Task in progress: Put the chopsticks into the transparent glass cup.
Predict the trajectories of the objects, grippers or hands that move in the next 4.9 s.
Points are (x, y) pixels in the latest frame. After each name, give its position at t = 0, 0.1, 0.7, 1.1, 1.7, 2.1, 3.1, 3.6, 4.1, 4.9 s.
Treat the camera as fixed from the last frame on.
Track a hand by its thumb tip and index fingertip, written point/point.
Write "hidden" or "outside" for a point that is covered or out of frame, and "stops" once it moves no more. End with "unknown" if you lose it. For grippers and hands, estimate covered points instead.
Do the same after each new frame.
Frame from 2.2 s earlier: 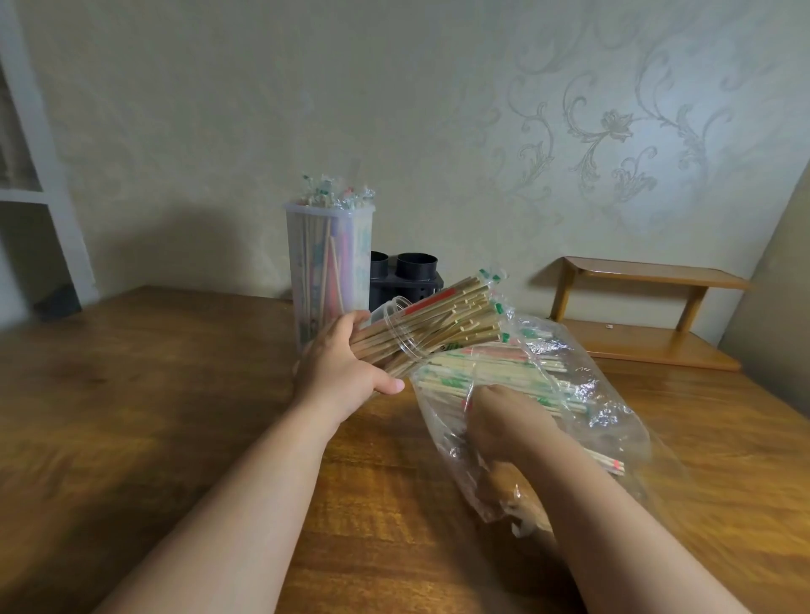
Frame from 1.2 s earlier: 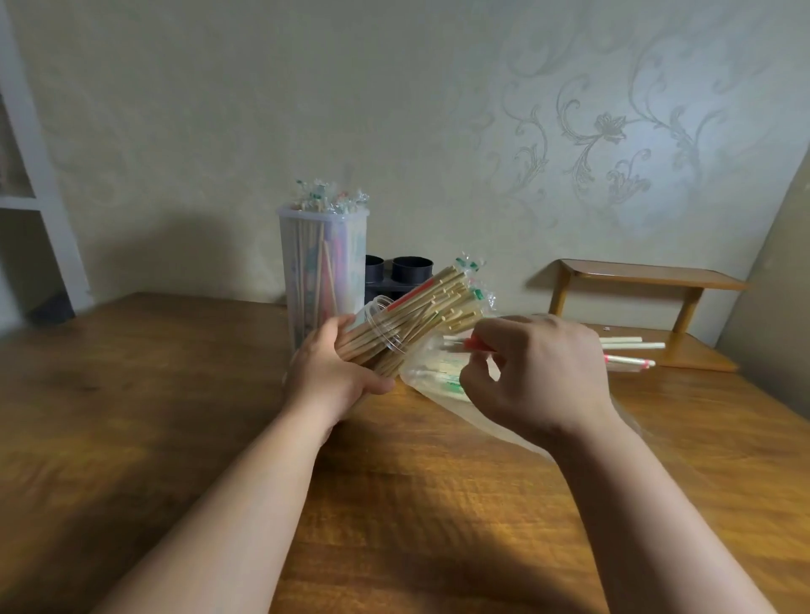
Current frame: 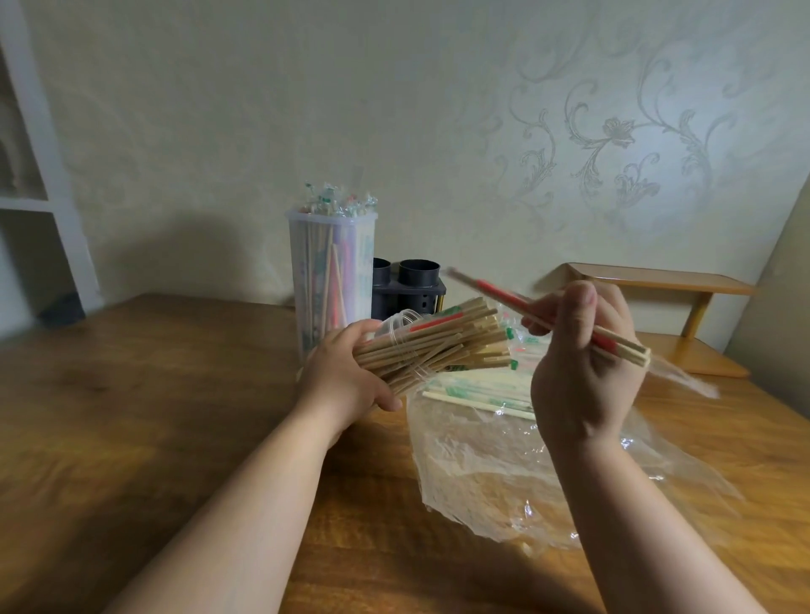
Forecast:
bunch of chopsticks with red wrapper: (554, 319) (537, 328) (490, 333) (462, 333) (426, 335) (424, 335) (401, 312) stops
left hand: (397, 409)/(386, 319) (398, 410)/(385, 319) (398, 409)/(390, 320) (401, 410)/(395, 322) (398, 408)/(389, 320) (401, 408)/(389, 322) (391, 387)/(360, 315) (395, 391)/(366, 316) stops
right hand: (592, 280)/(534, 312) (577, 279)/(525, 320) (539, 305)/(526, 303) (525, 293)/(570, 277) (491, 312)/(483, 280) (508, 309)/(494, 273) (498, 378)/(489, 395) (462, 446)/(447, 463) (428, 425)/(459, 455) (461, 421)/(448, 390)

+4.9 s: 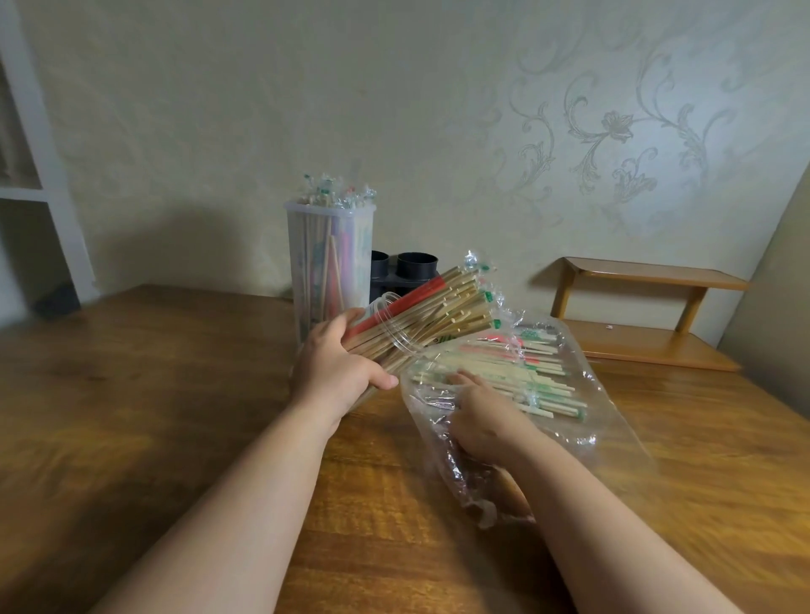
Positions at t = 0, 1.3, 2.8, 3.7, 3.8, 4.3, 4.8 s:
clear plastic bag of chopsticks: (525, 405) (525, 405) (487, 393) (497, 394) (497, 395) (513, 433) (513, 433)
bunch of chopsticks with red wrapper: (402, 303) (403, 303) (394, 294) (395, 297) (395, 297) (400, 301) (412, 317)
bunch of chopsticks with green wrapper: hidden (535, 425) (599, 365) (591, 332) (585, 335) (536, 334) (547, 297)
left hand: (395, 379)/(362, 306) (394, 380)/(364, 307) (389, 371)/(355, 304) (393, 377)/(358, 305) (390, 377)/(357, 304) (391, 380)/(368, 306) (395, 397)/(395, 316)
right hand: (458, 412)/(445, 382) (482, 413)/(464, 387) (497, 348)/(527, 358) (526, 326)/(513, 331) (509, 320)/(492, 298) (478, 296)/(503, 340) (543, 271)/(527, 273)

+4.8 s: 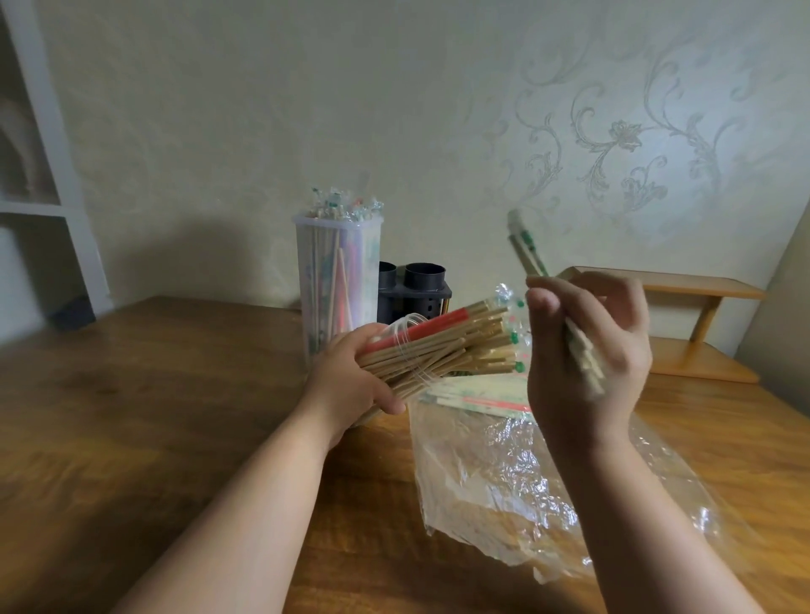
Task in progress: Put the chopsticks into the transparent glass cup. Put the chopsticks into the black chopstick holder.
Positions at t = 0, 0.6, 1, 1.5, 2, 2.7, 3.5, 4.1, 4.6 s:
transparent glass cup: (378, 365) (386, 369) (386, 369) (388, 371) (390, 372) (368, 363) (318, 367) stops
black chopstick holder: (410, 295) (410, 295) (410, 295) (410, 295) (410, 295) (410, 295) (410, 295) (410, 295) (409, 270)
bunch of chopsticks with red wrapper: (420, 329) (429, 340) (429, 345) (430, 345) (430, 346) (370, 292) (297, 301) stops
bunch of chopsticks with green wrapper: (557, 310) (544, 329) (502, 336) (462, 334) (443, 334) hidden hidden hidden hidden
left hand: (403, 410)/(402, 328) (401, 417)/(404, 331) (403, 420)/(406, 329) (406, 421)/(407, 329) (405, 417)/(405, 329) (415, 361)/(358, 317) (352, 359)/(280, 323) (434, 361)/(410, 321) (445, 382)/(441, 346)
right hand: (552, 285)/(536, 286) (544, 286)/(520, 306) (569, 296)/(561, 295) (549, 308)/(520, 283) (501, 309)/(510, 278) (520, 319)/(508, 304) (458, 348)/(453, 345) (454, 328)/(450, 292) (432, 300)/(436, 262)

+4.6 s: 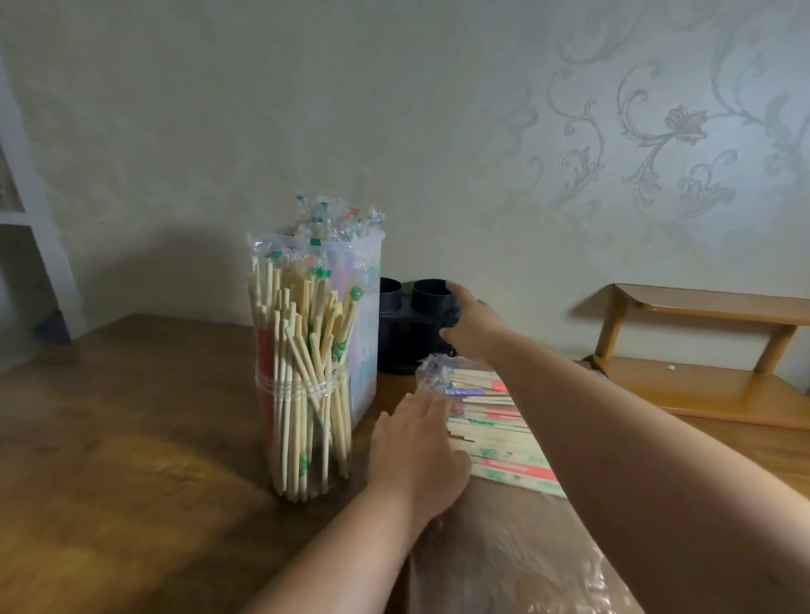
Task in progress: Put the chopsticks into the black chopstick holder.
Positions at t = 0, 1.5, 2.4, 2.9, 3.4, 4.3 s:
black chopstick holder: (415, 328) (497, 565) (235, 542) (288, 476) (319, 440) (312, 431)
left hand: (462, 442)/(456, 391) (435, 461)/(363, 353) (151, 404)/(166, 400) (191, 385)/(220, 388) (248, 347)/(196, 331) (402, 408)/(377, 364)
right hand: (445, 329)/(449, 281) (541, 439)/(570, 413) (305, 497)/(348, 426) (333, 456)/(367, 397) (390, 433)/(415, 360) outside/(465, 529)

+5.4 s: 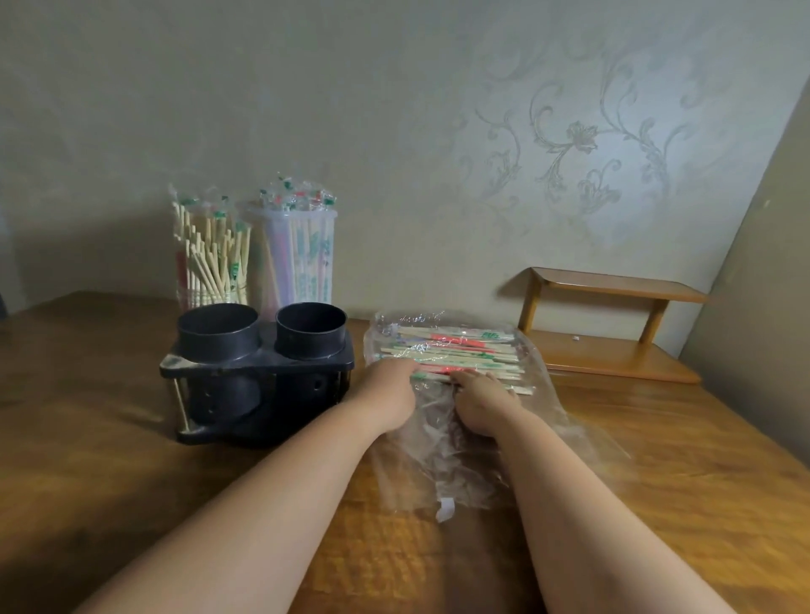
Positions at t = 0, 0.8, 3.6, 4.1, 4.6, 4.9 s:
clear plastic bag of chopsticks: (462, 399) (461, 431) (430, 371) (440, 382) (463, 401) (470, 410)
left hand: (405, 381)/(423, 365) (412, 441)/(406, 432) (413, 351)/(419, 336) (412, 349)/(416, 335) (420, 355)/(417, 335) (410, 332)/(403, 301)
right hand: (463, 388)/(448, 369) (454, 391)/(441, 401) unknown

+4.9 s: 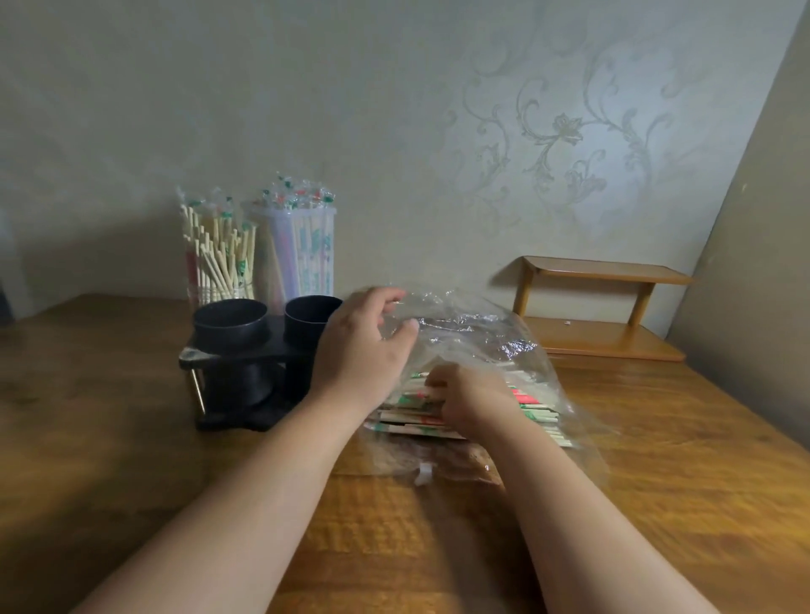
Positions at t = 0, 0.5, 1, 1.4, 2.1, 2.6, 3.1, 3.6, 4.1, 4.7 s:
clear plastic bag of chopsticks: (468, 380) (430, 384) stops
bunch of chopsticks in red and green wrappers: (475, 386) (465, 368) (463, 336) (468, 327) (364, 286) (357, 300) stops
left hand: (411, 318)/(403, 290) (335, 356)/(342, 324) (315, 351)/(311, 314) (315, 336)/(315, 335) (272, 333)/(277, 325) stops
right hand: (443, 399)/(425, 379) (415, 357)/(424, 363) (405, 328)/(429, 337) (445, 269)/(439, 299) (324, 279)/(347, 294) (381, 270)/(389, 229) (431, 361)/(422, 368) (451, 421)/(417, 387) (413, 403)/(427, 404) (431, 385)/(430, 388)

